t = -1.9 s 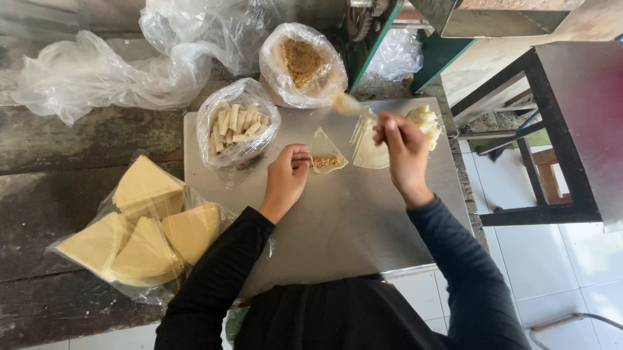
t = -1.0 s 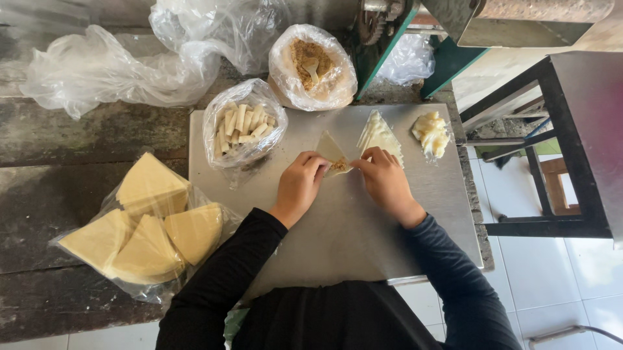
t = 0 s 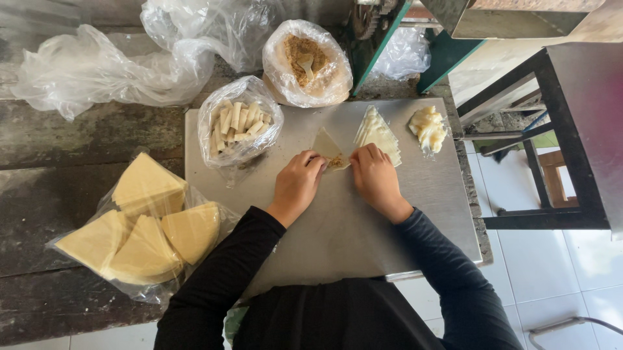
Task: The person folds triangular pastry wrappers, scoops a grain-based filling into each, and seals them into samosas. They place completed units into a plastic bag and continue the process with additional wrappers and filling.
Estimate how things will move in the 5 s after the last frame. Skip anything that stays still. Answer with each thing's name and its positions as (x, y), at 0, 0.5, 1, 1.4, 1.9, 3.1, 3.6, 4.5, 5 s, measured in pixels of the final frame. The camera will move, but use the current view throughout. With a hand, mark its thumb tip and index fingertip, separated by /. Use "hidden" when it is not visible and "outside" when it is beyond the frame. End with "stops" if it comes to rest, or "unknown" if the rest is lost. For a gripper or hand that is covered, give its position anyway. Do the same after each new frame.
left hand: (322, 167)/(323, 164) (324, 166)/(324, 164) (321, 168)/(322, 161) (320, 169)/(320, 164) (323, 173)/(323, 165) (326, 165)/(319, 163) (325, 161)/(315, 161) (324, 147)/(315, 145) (315, 146)/(312, 145)
right hand: (353, 161)/(355, 158) (351, 162)/(355, 159) (338, 165)/(337, 156) (333, 170)/(328, 157) (334, 172)/(327, 158) (328, 158)/(331, 154) (325, 157)/(331, 153) (327, 149)/(332, 144) (328, 144)/(333, 141)

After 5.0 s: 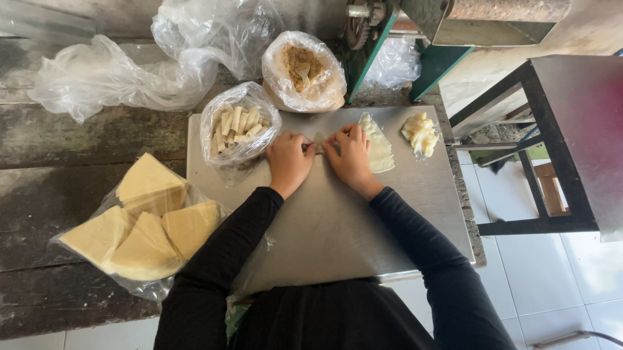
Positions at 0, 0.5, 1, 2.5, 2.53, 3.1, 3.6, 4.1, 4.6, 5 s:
small plastic spoon: (304, 75) (304, 75) (304, 75) (304, 75) (304, 75) (304, 75) (304, 75) (308, 71) (304, 55) (304, 55)
triangular pastry wrapper: hidden hidden hidden (374, 147) (374, 147) (363, 118) (322, 139) (326, 150) stops
left hand: (313, 146)/(309, 146) (314, 151)/(312, 149) (309, 117)/(306, 112) (366, 147)/(363, 144) (367, 150)/(365, 144) (320, 143)/(323, 138) (306, 145)/(304, 140) (312, 154)/(303, 138) stops
right hand: (325, 145)/(330, 142) (325, 150)/(326, 146) (320, 124)/(331, 118) (375, 153)/(379, 150) (377, 149)/(380, 147) (367, 104)/(365, 103) (323, 157)/(319, 152) (305, 85)/(303, 71) (305, 48)/(312, 48) (309, 49)/(309, 47)

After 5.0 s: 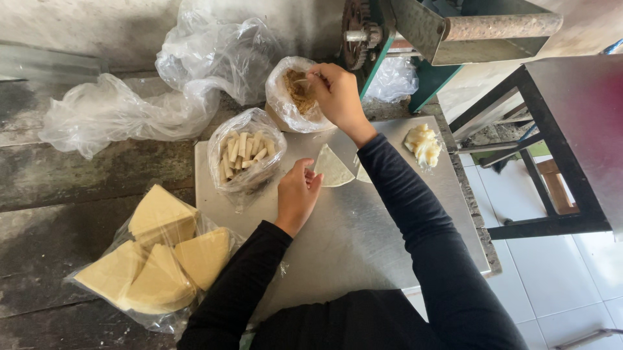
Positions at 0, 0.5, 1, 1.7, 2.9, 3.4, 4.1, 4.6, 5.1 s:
small plastic spoon: (306, 79) (326, 86) (344, 164) (344, 181) (299, 99) stops
left hand: (320, 176)/(311, 162) (318, 178)/(310, 163) (317, 178)/(311, 163) (318, 178)/(311, 163) (326, 179)/(323, 165) (327, 180)/(323, 166) (324, 191)/(324, 186) (331, 176)/(320, 174) (325, 182)/(319, 179)
right hand: (313, 75)/(312, 73) (360, 74)/(352, 76) (374, 154)/(366, 154) (369, 204)/(355, 195) (352, 179)/(355, 170) (341, 181)/(344, 173) (332, 192)/(329, 179) (331, 173)/(330, 170) (339, 181)/(339, 175)

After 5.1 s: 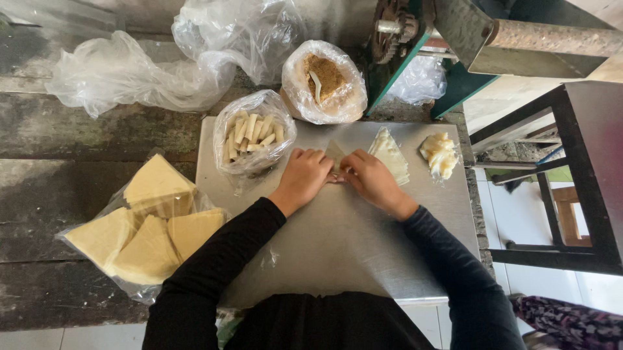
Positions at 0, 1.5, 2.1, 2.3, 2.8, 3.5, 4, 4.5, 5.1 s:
triangular pastry wrapper: (335, 163) (336, 164) (335, 149) (338, 145) hidden hidden hidden hidden hidden
triangular pastry wrapper: hidden hidden hidden hidden hidden hidden hidden (389, 164) (416, 143)
left hand: (331, 174)/(325, 170) (334, 164)/(328, 165) (331, 131)/(326, 126) (337, 152)/(328, 145) (260, 134)/(237, 117) (196, 73)/(207, 83) (180, 101)/(154, 84) (371, 177)/(373, 176) (371, 180)/(382, 177)
right hand: (345, 175)/(347, 169) (344, 163)/(346, 159) (342, 124)/(351, 118) (361, 133)/(365, 130) (303, 143)/(303, 146) (286, 135)/(285, 142) (342, 164)/(338, 161) (386, 181)/(388, 175) (429, 136)/(424, 134)

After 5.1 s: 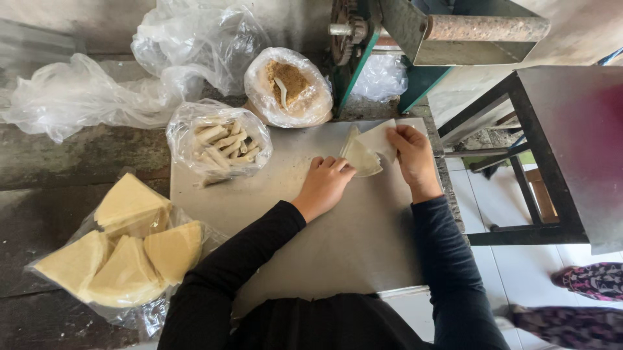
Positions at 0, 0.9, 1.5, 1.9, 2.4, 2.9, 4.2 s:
small plastic spoon: (281, 90) (281, 90) (275, 79) (289, 81) (304, 78) (327, 163) (294, 89)
triangular pastry wrapper: (381, 139) (306, 171) stops
left hand: (342, 179)/(352, 174) (293, 177)/(286, 174) (300, 178)/(291, 174) (294, 180)/(292, 169) (297, 180)/(290, 169) (295, 181)/(289, 168) (299, 178)/(294, 171)
right hand: (391, 131)/(387, 129) (309, 153)/(307, 145) (273, 94)/(272, 86) (287, 79)/(289, 78) (328, 66)/(320, 70) (349, 153)/(341, 154) (309, 101)/(310, 85)

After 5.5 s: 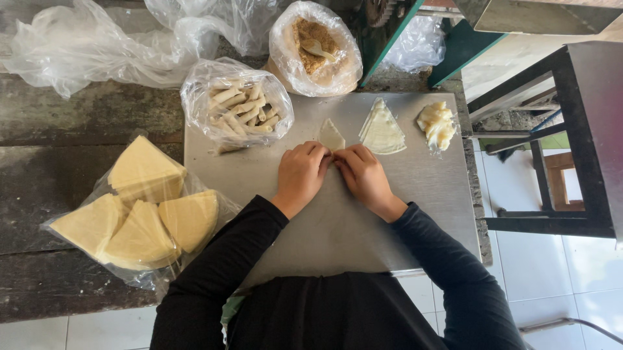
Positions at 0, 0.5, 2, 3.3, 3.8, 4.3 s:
left hand: (329, 158)/(326, 157) (324, 168)/(327, 160) (325, 148)/(316, 147) (327, 147)/(323, 145) (326, 147)/(324, 145) (325, 118)/(315, 110)
right hand: (340, 164)/(336, 154) (342, 161)/(338, 151) (334, 147)/(338, 147) (337, 144)/(340, 140) (338, 145)/(339, 141) (333, 117)/(341, 110)

